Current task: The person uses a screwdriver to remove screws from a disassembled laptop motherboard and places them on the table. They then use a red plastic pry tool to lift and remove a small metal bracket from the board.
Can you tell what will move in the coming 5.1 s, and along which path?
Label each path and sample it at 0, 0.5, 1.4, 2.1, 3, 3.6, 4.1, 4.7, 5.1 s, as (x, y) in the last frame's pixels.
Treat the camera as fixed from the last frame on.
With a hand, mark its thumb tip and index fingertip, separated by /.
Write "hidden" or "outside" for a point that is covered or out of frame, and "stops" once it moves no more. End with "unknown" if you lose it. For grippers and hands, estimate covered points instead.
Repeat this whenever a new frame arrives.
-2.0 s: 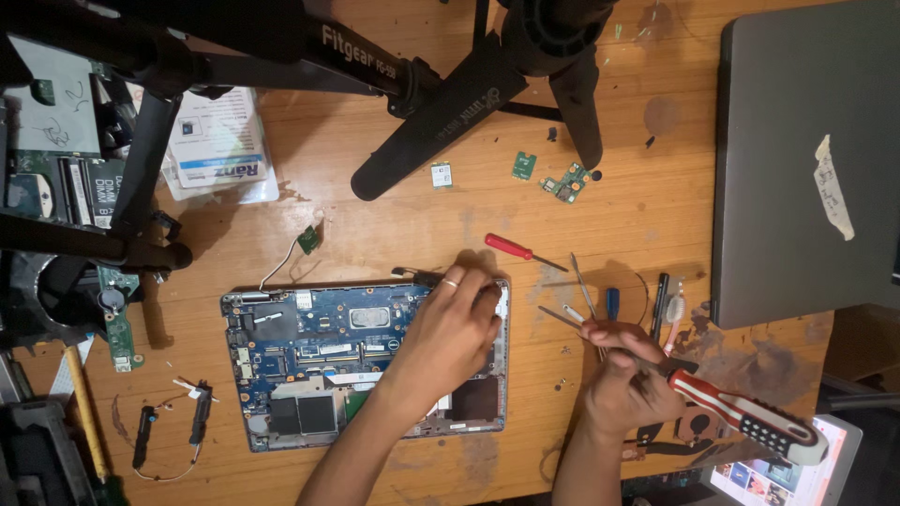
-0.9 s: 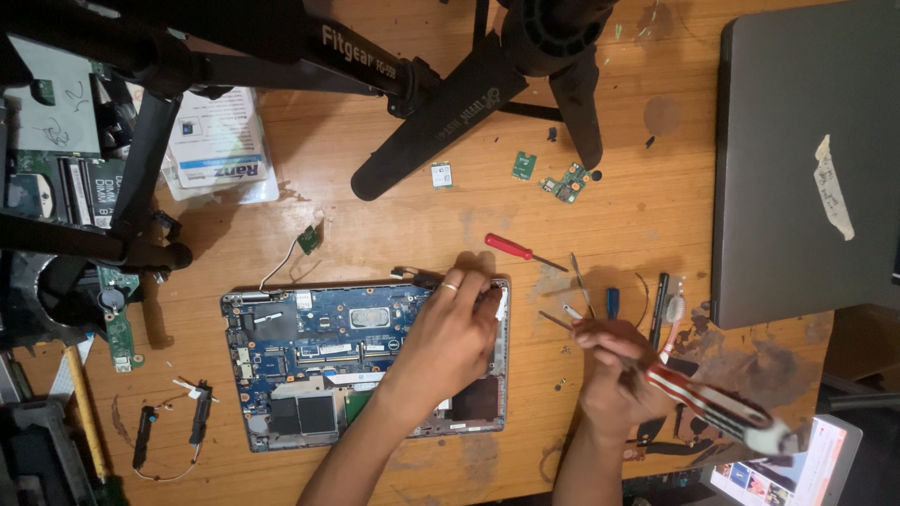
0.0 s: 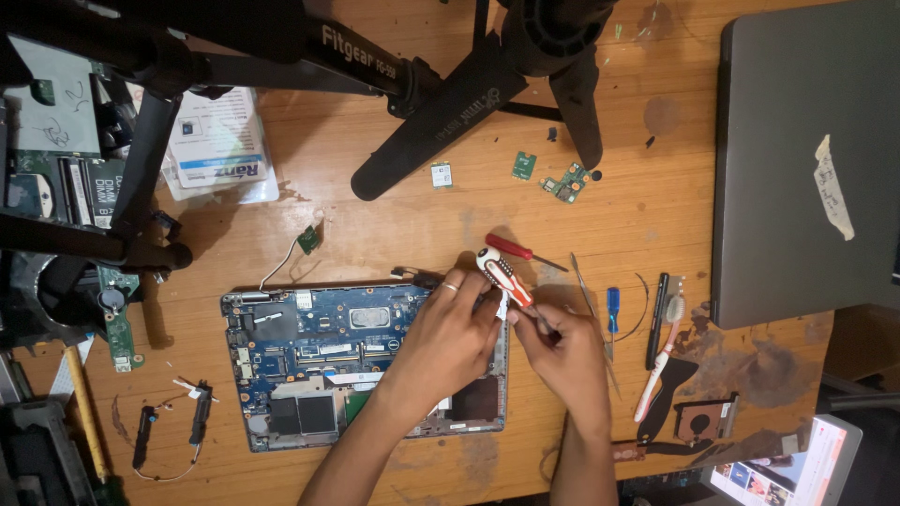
screwdriver with stars-and-stripes handle: (516, 290) (513, 285) (518, 286) (745, 321) (797, 355) (767, 349) (731, 334) (731, 339) (749, 352)
small silver metal bracket: (502, 306) (502, 307) (505, 304) (540, 339) (547, 334) stops
left hand: (497, 327)/(496, 295) (497, 326)/(497, 299) (502, 328)/(493, 289) (532, 360)/(528, 325) (534, 345)/(555, 315) (525, 424)/(548, 392) (520, 435)/(546, 395) (518, 439)/(544, 390) (512, 441)/(543, 386)
right hand: (514, 315)/(517, 319) (512, 314)/(518, 313) (516, 310)/(520, 310) (690, 330)/(671, 338) (739, 357)/(698, 360) (711, 349)/(680, 352) (684, 336)/(664, 330) (684, 343)/(664, 341) (696, 351)/(674, 345)

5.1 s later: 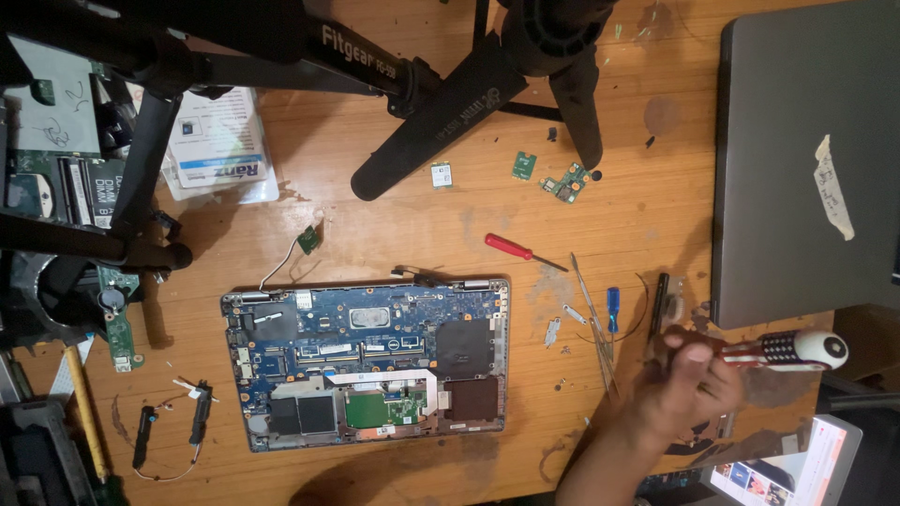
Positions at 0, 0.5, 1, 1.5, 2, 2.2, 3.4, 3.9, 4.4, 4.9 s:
screwdriver with stars-and-stripes handle: (750, 353) (722, 360) (718, 359) (712, 361) (711, 358) (702, 354) (723, 372) (747, 379) (762, 388) (769, 389)
left hand: (513, 442)/(543, 386) (462, 368)/(484, 315) (445, 370)/(473, 319) (494, 458)/(421, 386) (451, 400)/(370, 357) (435, 385)/(439, 298) (484, 386)/(498, 330) (520, 387)/(534, 342) (528, 354)/(547, 310) (531, 352)/(542, 321)
right hand: (696, 351)/(674, 346) (680, 357)/(659, 354) (677, 358)/(660, 356) (670, 358)/(656, 352) (671, 357)/(656, 349) (665, 353)/(652, 347) (680, 364)/(672, 360) (691, 371)/(685, 367) (704, 377)/(694, 372) (709, 377)/(694, 373)

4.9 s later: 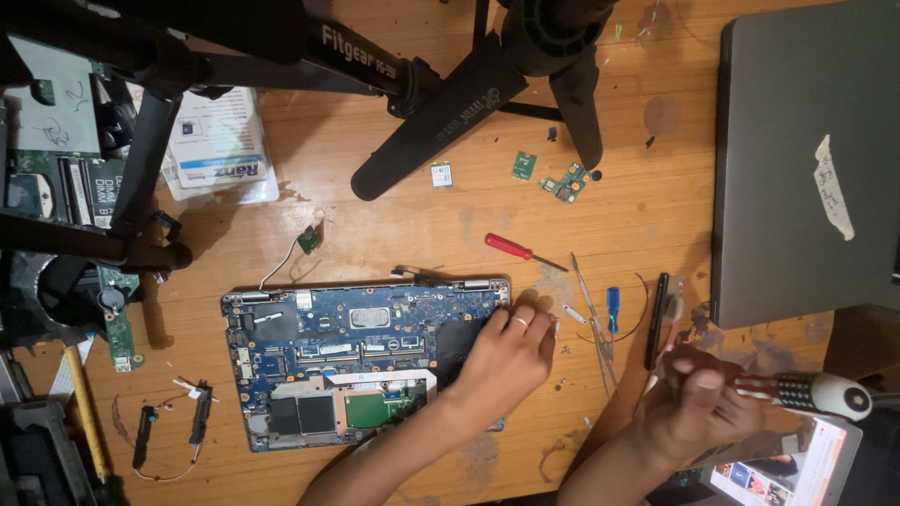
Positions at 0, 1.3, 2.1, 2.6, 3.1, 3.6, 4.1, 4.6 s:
screwdriver with stars-and-stripes handle: (766, 389) (755, 391) (742, 381) (733, 378) (731, 380) (755, 395) stops
small silver metal bracket: (555, 327) (508, 335) (501, 303) stops
left hand: (530, 352)/(541, 321) (499, 356)/(501, 327) (493, 326)/(488, 297) (495, 327)/(491, 297) (496, 325)/(490, 298) (521, 388)/(535, 364) (542, 379)/(543, 360) (545, 378)/(546, 361)
right hand: (707, 378)/(692, 373) (698, 378)/(682, 376) (692, 367)/(682, 365) (685, 367)/(673, 365) (686, 369)/(679, 364) (697, 383)/(688, 374) stops

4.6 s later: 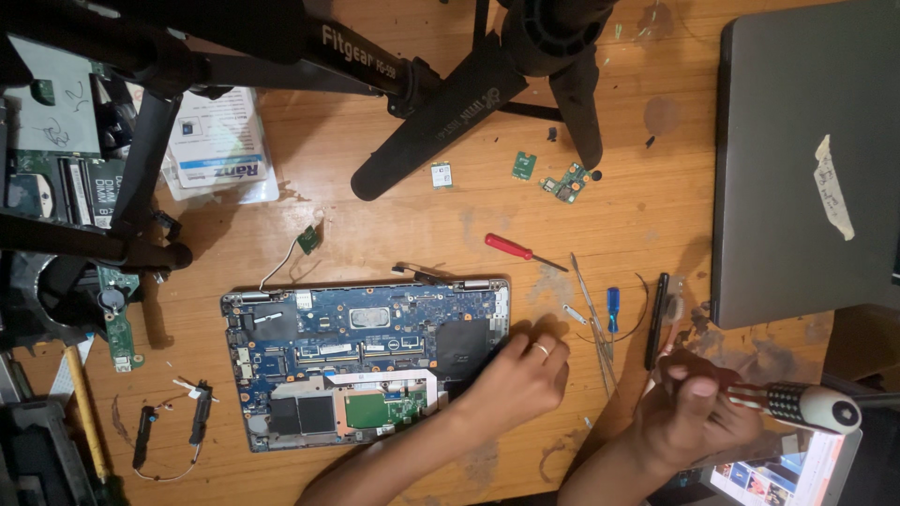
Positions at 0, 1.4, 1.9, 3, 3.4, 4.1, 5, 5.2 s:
screwdriver with stars-and-stripes handle: (757, 399) (710, 446) (711, 452) (647, 417) (623, 401) (602, 399) (580, 418) (583, 401)
left hand: (544, 378)/(545, 361) (493, 363)/(495, 358) (496, 364)/(501, 360) (475, 323)/(488, 303) (481, 323)/(495, 303) (482, 326)/(496, 301) (506, 345)/(518, 333) (493, 339)/(516, 329)
right hand: (703, 384)/(683, 377) (623, 421)/(605, 409) (645, 442)/(607, 419) (565, 376)/(553, 363) (543, 362)/(544, 346) (533, 352)/(533, 346) (498, 371)/(533, 341) (513, 356)/(520, 344)

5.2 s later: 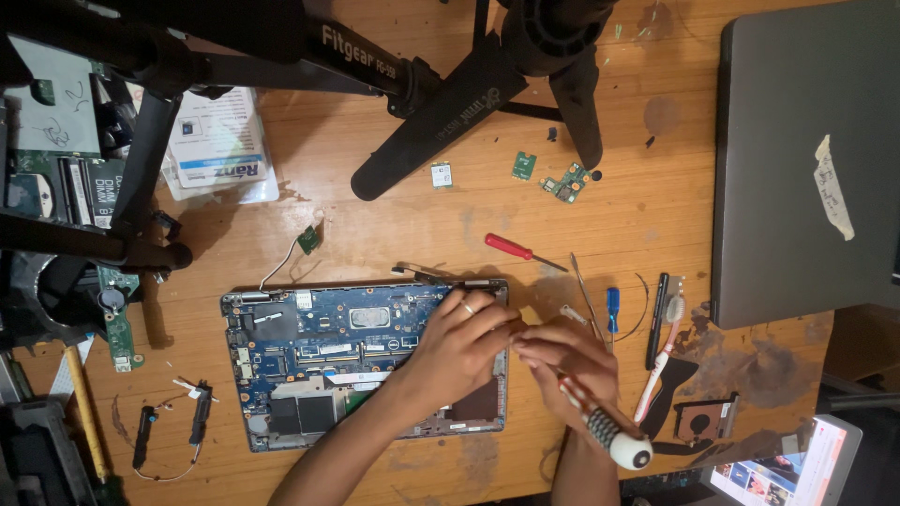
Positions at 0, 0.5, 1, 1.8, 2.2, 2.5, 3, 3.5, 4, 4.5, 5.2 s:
screwdriver with stars-and-stripes handle: (582, 402) (569, 410) (565, 403) (568, 403) (561, 403) (614, 396) (625, 389) (615, 389) (608, 390) (587, 363) (576, 355)
left hand: (492, 339)/(515, 330) (502, 341)/(513, 334) (499, 332)/(524, 324) (503, 337)/(514, 332) (499, 339)/(512, 333) (493, 317)/(501, 301) (473, 308)/(499, 275) (475, 307)/(501, 277) (475, 311)/(501, 279) (513, 305)/(520, 302) (495, 308)/(521, 307)
right hand: (512, 357)/(520, 345) (508, 379)/(521, 350) (512, 354)/(531, 355) (517, 362)/(536, 357) (512, 364)/(534, 356) (564, 356)/(561, 352) (569, 335)/(570, 336) (559, 331)/(560, 334) (553, 337)/(556, 330) (512, 312)/(541, 316) (525, 328)/(530, 324)

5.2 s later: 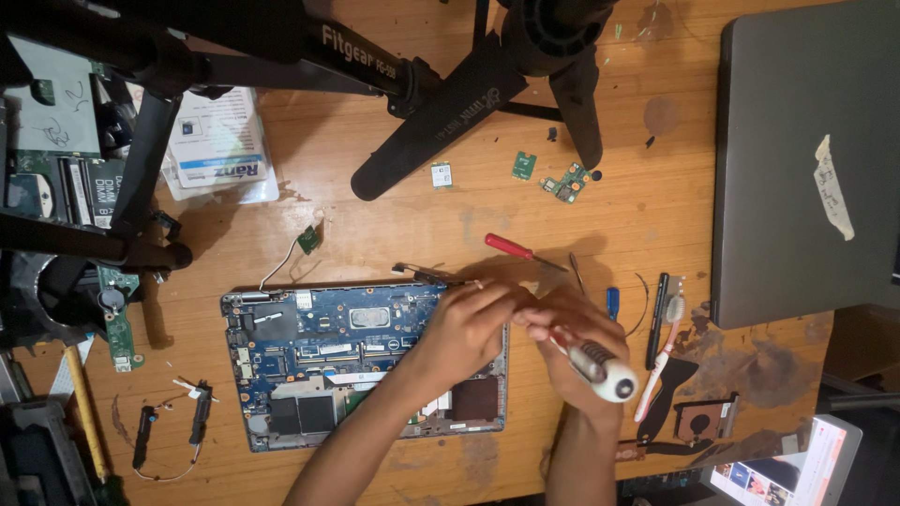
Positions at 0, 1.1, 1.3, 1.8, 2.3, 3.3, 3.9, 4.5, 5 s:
screwdriver with stars-and-stripes handle: (577, 354) (569, 367) (607, 405) (841, 425) (577, 334) (493, 322) (493, 322) (475, 313) (467, 312)
black laptop display cable: (416, 273) (416, 273) (416, 273) (416, 273) (416, 273) (428, 292) (425, 292) hidden hidden
left hand: (496, 307)/(521, 306) (500, 316)/(522, 310) (524, 326)/(530, 300) (527, 324)/(530, 313) (384, 291)/(381, 276) (407, 308)/(427, 286) (419, 305)/(428, 284) (423, 288)/(429, 276) (416, 294)/(430, 271)
right hand: (526, 327)/(531, 323) (520, 319)/(531, 328) (557, 353)/(554, 345) (773, 398)/(754, 378) (586, 330)/(590, 320) (521, 318)/(516, 306) (521, 319)/(513, 304) (496, 315)/(478, 281) (494, 314)/(472, 284)

